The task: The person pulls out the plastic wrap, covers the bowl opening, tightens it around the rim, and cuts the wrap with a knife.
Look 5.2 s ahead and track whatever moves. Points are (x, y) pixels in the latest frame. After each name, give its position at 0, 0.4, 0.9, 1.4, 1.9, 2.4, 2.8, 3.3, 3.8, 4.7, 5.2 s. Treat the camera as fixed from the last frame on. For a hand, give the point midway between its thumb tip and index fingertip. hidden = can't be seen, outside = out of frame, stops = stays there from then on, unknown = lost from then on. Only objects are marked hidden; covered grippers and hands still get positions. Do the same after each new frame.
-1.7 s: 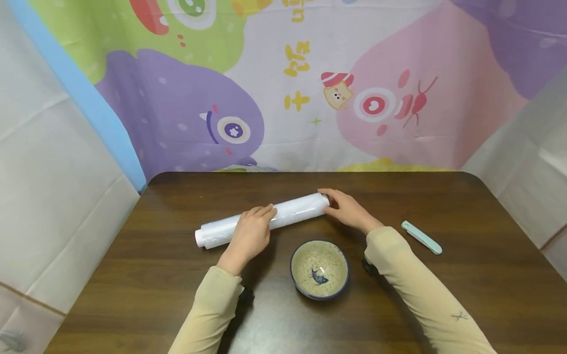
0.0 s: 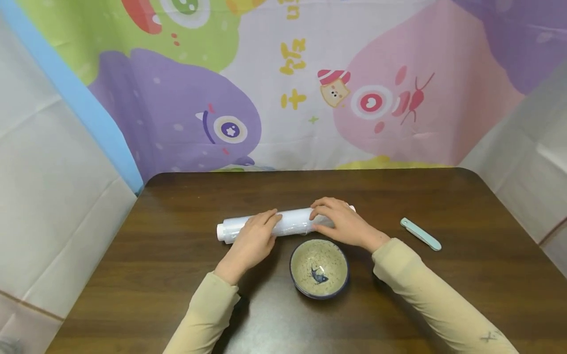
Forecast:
roll of clear plastic wrap: (286, 222) (286, 223) (286, 221) (286, 224) (286, 224) (288, 226) (293, 228) (302, 232) (311, 235) stops
left hand: (275, 223) (265, 231) (261, 228) (262, 220) (262, 226) (248, 225) (251, 215) (262, 199) (273, 186) (269, 213) (273, 182)
right hand: (309, 223) (309, 224) (312, 211) (309, 209) (311, 212) (311, 207) (315, 200) (329, 188) (345, 177) (357, 207) (347, 177)

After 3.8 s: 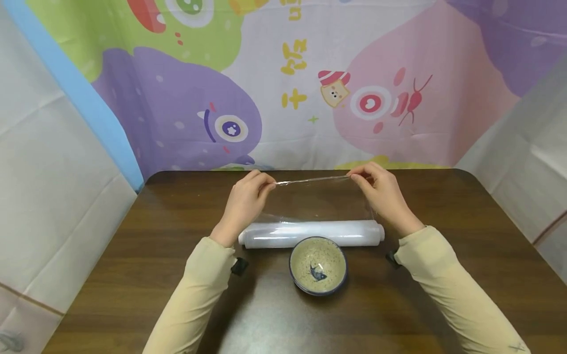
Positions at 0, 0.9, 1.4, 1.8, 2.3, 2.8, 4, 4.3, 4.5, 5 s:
left hand: (273, 185) (270, 211) (273, 180) (279, 160) (275, 169) (263, 226) (272, 208) (274, 205) (273, 220) (266, 260)
right hand: (344, 176) (356, 205) (347, 176) (349, 154) (356, 159) (362, 225) (368, 192) (371, 181) (376, 200) (375, 263)

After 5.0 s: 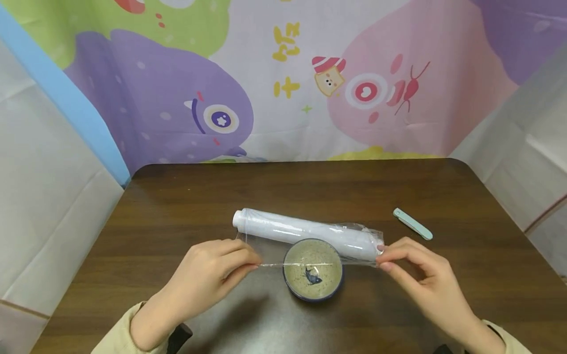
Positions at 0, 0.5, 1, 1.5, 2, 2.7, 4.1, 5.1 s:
left hand: (259, 259) (251, 288) (250, 302) (264, 283) (276, 264) (270, 259) (282, 260) (287, 265)
right hand: (371, 260) (356, 303) (346, 313) (338, 289) (336, 282) (344, 272) (339, 278) (307, 224)

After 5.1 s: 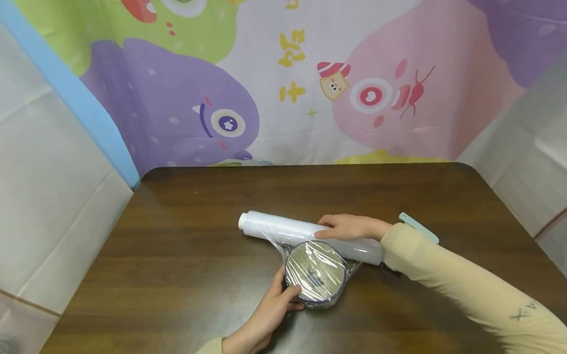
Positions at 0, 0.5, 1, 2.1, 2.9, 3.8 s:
roll of clear plastic wrap: (310, 235) (314, 237) (333, 242) (342, 249) (348, 260) (348, 261)
blue-rimmed ceramic bowl: (315, 272) (313, 275) (303, 267) (303, 258) (301, 248) (301, 252)
left hand: (291, 268) (289, 269) (279, 258) (281, 253) (277, 238) (275, 231)
right hand: (312, 227) (315, 233) (331, 237) (326, 230) (337, 239) (361, 224)

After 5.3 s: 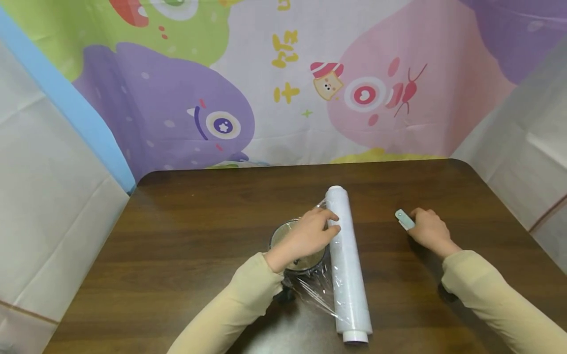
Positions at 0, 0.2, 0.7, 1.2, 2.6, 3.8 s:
mint green folding knife: (408, 221) (402, 221) (372, 216) (351, 214) (341, 226) (343, 205)
left hand: (332, 220) (336, 222) (341, 221) (340, 213) (307, 209) (301, 196)
right hand: (402, 221) (395, 224) (362, 212) (344, 209) (331, 215) (339, 204)

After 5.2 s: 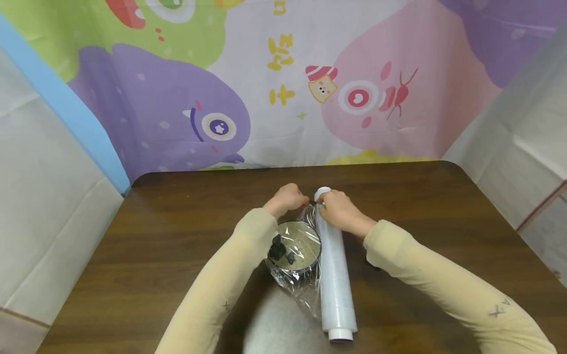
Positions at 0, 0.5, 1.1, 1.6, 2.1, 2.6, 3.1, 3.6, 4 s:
mint green folding knife: (320, 205) (324, 210) (323, 216) (327, 228) (329, 234) (330, 240) (332, 257) (335, 283) (340, 303)
right hand: (316, 203) (319, 209) (318, 212) (322, 225) (326, 231) (330, 237) (333, 255) (337, 280) (343, 300)

